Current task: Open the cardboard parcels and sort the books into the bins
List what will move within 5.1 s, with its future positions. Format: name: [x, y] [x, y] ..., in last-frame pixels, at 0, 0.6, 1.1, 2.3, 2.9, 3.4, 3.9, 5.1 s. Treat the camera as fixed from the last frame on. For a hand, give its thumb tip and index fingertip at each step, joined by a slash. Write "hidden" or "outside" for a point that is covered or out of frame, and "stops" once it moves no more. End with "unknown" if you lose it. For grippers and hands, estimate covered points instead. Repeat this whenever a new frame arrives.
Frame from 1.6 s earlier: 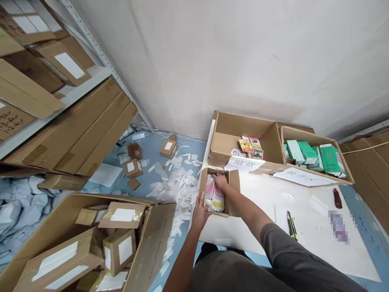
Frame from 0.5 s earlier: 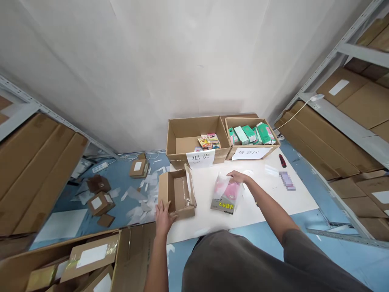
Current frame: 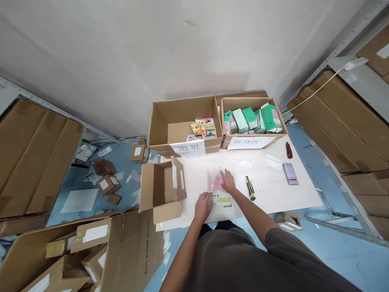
pink and white book: [220, 189] [217, 192] [210, 190] [211, 186] [214, 180] [207, 162] [207, 161] [209, 159]
white foam wrapping sheet: [218, 183] [219, 185] [211, 184] [207, 189] stops
left hand: [210, 201]/[211, 193] [223, 185]/[223, 187] [198, 188]/[196, 187] [212, 201]/[207, 198] [219, 193]/[216, 186] [202, 201]/[198, 173] [187, 208]/[179, 172] [185, 197]/[180, 170]
right hand: [221, 185]/[221, 171] [234, 185]/[234, 181] [232, 184]/[231, 181] [225, 196]/[221, 186] [225, 190]/[226, 180] [231, 188]/[226, 167] [222, 200]/[220, 169] [222, 199]/[219, 165]

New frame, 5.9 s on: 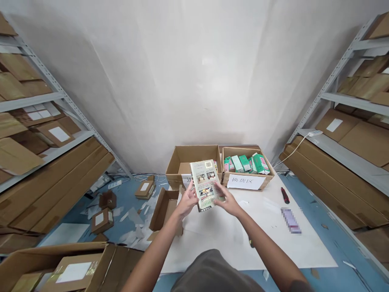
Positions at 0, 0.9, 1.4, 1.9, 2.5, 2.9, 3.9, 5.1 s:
open cardboard box: [165, 212] [165, 212] [165, 212] [165, 212] [165, 212] [165, 212] [182, 214] [206, 198]
pink and white book: [206, 184] [210, 180] [206, 165] [202, 165] stops
white foam wrapping sheet: [207, 227] [207, 227] [207, 227] [209, 228] [217, 239] [209, 199] [191, 211] [209, 205]
left hand: [202, 199]/[193, 178] [194, 182]/[194, 167] [196, 166]/[195, 158] [202, 213]/[198, 200] [215, 230]/[216, 228] [185, 211]/[190, 207] [167, 234]/[173, 222] [193, 221]/[195, 220]
right hand: [214, 202]/[215, 182] [218, 181]/[217, 171] [217, 169]/[219, 164] [223, 214]/[222, 204] [218, 230]/[220, 223] [205, 192]/[208, 193] [176, 225]/[179, 218] [217, 225]/[215, 224]

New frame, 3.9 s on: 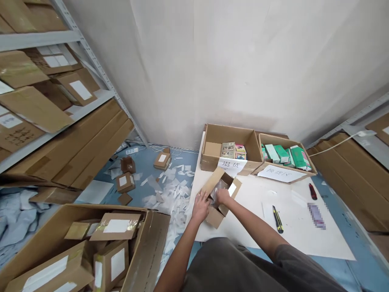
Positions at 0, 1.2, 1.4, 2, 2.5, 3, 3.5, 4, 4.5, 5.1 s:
open cardboard box: [218, 195] [246, 184] [276, 192] outside [291, 286] stops
white foam wrapping sheet: [219, 191] [241, 189] [265, 193] outside hidden hidden hidden hidden hidden hidden
left hand: [206, 210]/[211, 201] [236, 205]/[237, 204] [272, 213]/[271, 212] outside outside [305, 244]/[306, 234] outside outside outside [119, 278]/[102, 280]
right hand: [213, 204]/[215, 197] [257, 212]/[256, 210] [291, 223]/[290, 224] outside outside [344, 248]/[340, 235] [210, 269]/[200, 257] [130, 279]/[110, 277] [101, 271]/[82, 267] [123, 258]/[109, 256]

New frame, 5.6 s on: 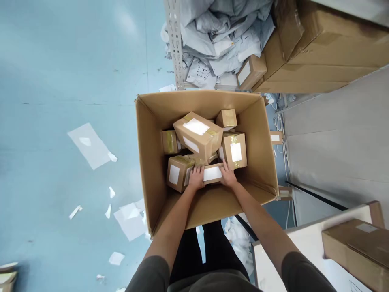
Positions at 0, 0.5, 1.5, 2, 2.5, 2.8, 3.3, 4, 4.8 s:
small taped parcel with white label: [212, 174] [217, 178] outside outside outside outside outside outside outside
left hand: [204, 185]/[203, 165] [204, 192]/[209, 168] outside outside unknown
right hand: [222, 181]/[218, 165] [231, 188]/[223, 166] outside outside outside outside outside outside outside

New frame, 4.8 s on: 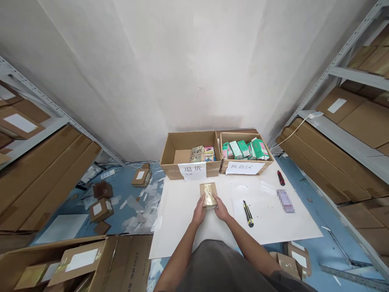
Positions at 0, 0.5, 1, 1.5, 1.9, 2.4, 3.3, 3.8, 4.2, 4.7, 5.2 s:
small taped parcel with white label: [208, 195] [213, 202] [213, 200] [214, 201] [213, 202] [211, 202] [212, 202] [214, 202] [215, 202] [213, 203] [212, 209]
yellow and black utility knife: [248, 214] [248, 214] [245, 209] [246, 209] [218, 196] [212, 197] [216, 199] [230, 228] [237, 210] [231, 201] [232, 213]
left hand: [208, 208]/[205, 195] [209, 206]/[202, 194] [210, 214]/[205, 191] [211, 215]/[205, 192] [212, 215]/[206, 193] [211, 217]/[208, 192] [211, 217]/[208, 194] [212, 216]/[208, 193] [215, 217]/[209, 194] [218, 217]/[222, 207] [221, 223]/[221, 208]
right hand: [216, 207]/[213, 193] [216, 199]/[216, 191] [242, 211]/[241, 202] [248, 212]/[248, 206] [219, 198]/[218, 189] [212, 205]/[211, 190] [214, 209]/[213, 194] [227, 232]/[221, 217] [229, 213]/[233, 203] [223, 209]/[229, 196] [234, 213]/[234, 214]

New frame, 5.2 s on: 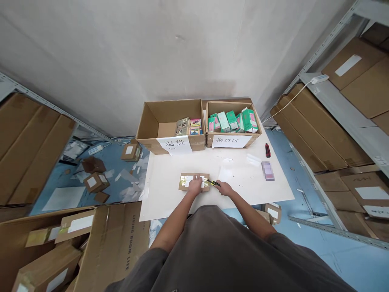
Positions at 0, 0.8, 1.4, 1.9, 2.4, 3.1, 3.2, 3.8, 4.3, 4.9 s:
small taped parcel with white label: [194, 182] [195, 182] [196, 183] [195, 182] [196, 183] [203, 179] [203, 178] [193, 185] stops
yellow and black utility knife: [215, 184] [216, 188] [217, 183] [214, 185] [225, 180] [217, 170] [218, 178] [211, 175] [212, 185] [215, 191]
left hand: [202, 193]/[203, 181] [201, 193]/[203, 180] [202, 184]/[196, 170] [200, 180]/[197, 173] [201, 180]/[198, 173] [204, 193]/[209, 183] [204, 194]/[210, 185] [201, 196]/[202, 186] [202, 195]/[201, 181] [202, 191]/[201, 180]
right hand: [215, 185]/[215, 185] [213, 188]/[219, 193] [218, 182]/[219, 188] [213, 186]/[215, 184] [222, 182]/[225, 181] [211, 174]/[216, 171] [212, 182]/[218, 179] [208, 179]/[211, 175] [211, 187]/[215, 189] [213, 191]/[217, 197]

